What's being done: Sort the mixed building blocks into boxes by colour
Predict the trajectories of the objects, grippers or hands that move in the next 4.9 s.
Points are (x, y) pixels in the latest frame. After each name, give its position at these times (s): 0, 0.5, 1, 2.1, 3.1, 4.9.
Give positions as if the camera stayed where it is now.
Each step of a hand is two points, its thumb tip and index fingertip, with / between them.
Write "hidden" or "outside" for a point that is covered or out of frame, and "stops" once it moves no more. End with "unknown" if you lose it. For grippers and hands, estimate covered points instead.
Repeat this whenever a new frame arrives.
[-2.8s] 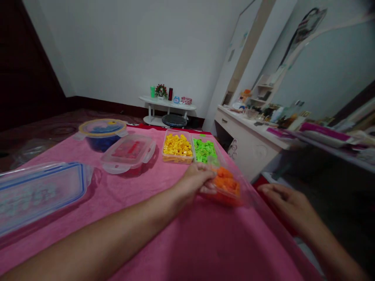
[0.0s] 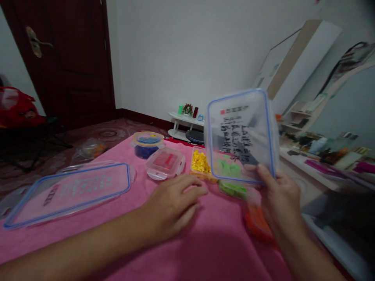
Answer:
blue-rimmed lid with lettering: (240, 139) (247, 161) hidden (202, 161) stops
blue-rimmed lid with lettering: (73, 192) (73, 192) (73, 192) (73, 192) (73, 192) (256, 148)
left hand: (193, 206)/(210, 197) (204, 183)/(205, 179) (200, 185)/(200, 182) (189, 196)/(198, 177) (167, 217)/(181, 201) (170, 230)/(188, 216)
right hand: (257, 168)/(254, 167) (262, 170)/(262, 167) unknown

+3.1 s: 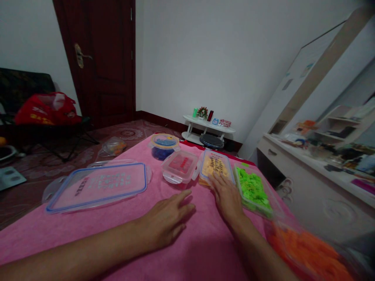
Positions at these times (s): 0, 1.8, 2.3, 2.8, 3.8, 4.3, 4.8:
blue-rimmed lid with lettering: (101, 185) (289, 161) (261, 181) (259, 183) (258, 185) (258, 186) (257, 183)
left hand: (183, 226)/(198, 211) (192, 247)/(211, 233) (236, 245)/(254, 236) (247, 226)/(251, 194) (251, 223)/(248, 195) (253, 219)/(245, 192) unknown
right hand: (216, 188)/(209, 176) (317, 187)/(316, 186) (282, 192)/(281, 191) (284, 201)/(285, 203) (272, 202)/(277, 207) (271, 200)/(276, 204) (266, 194)/(269, 198)

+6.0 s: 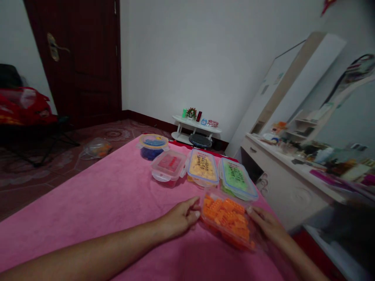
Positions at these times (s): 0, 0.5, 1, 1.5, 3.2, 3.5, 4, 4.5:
clear plastic box with white labels: (227, 221) (190, 221) (193, 217) (202, 202) (217, 207) (248, 191) (242, 200) (238, 209)
thin transparent lid: (229, 212) (188, 214) (127, 182) (110, 186) (103, 185) stops
bunch of orange blocks: (226, 219) (190, 219) (193, 216) (202, 199) (186, 213) stops
left hand: (203, 215)/(203, 197) (170, 213)/(177, 197) (105, 175)/(110, 171) (79, 203)/(97, 195) (197, 268)/(206, 250) (196, 269)/(206, 255) (165, 184)/(172, 173) (158, 178)/(168, 171)
right hand: (246, 210)/(248, 219) (212, 201)/(211, 194) (212, 203)/(210, 202) (222, 196)/(220, 189) (226, 208)/(239, 195) (251, 200)/(253, 194) unknown

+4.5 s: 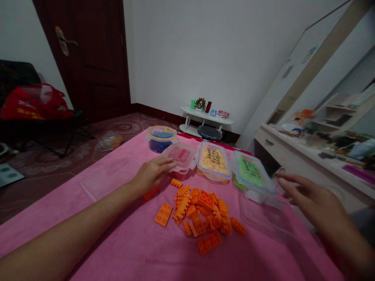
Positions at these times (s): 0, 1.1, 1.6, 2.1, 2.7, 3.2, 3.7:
thin transparent lid: (108, 176) hidden hidden (112, 180) (114, 181) (121, 188) (100, 181)
red-rimmed square lid: (179, 155) (122, 172) (83, 192) (32, 204) (50, 196) (68, 193) (83, 193)
left hand: (168, 171)/(177, 164) (110, 140)/(112, 145) (114, 156)/(110, 161) (87, 164)/(86, 168) (96, 161)/(98, 165) (113, 160)/(117, 163) (121, 135)/(131, 142)

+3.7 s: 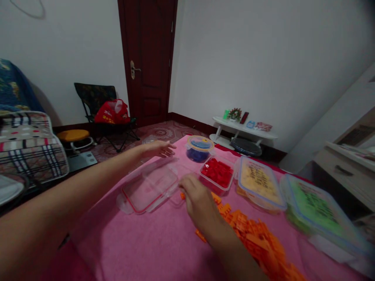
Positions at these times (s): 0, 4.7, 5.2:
thin transparent lid: (167, 183) (187, 180) (187, 180)
square clear container: (217, 176) (227, 169) (228, 174)
left hand: (171, 143)/(176, 149) (195, 268)/(217, 218) (215, 257)/(229, 212)
right hand: (187, 191)/(179, 192) (224, 184)/(220, 181) (273, 209)/(267, 185)

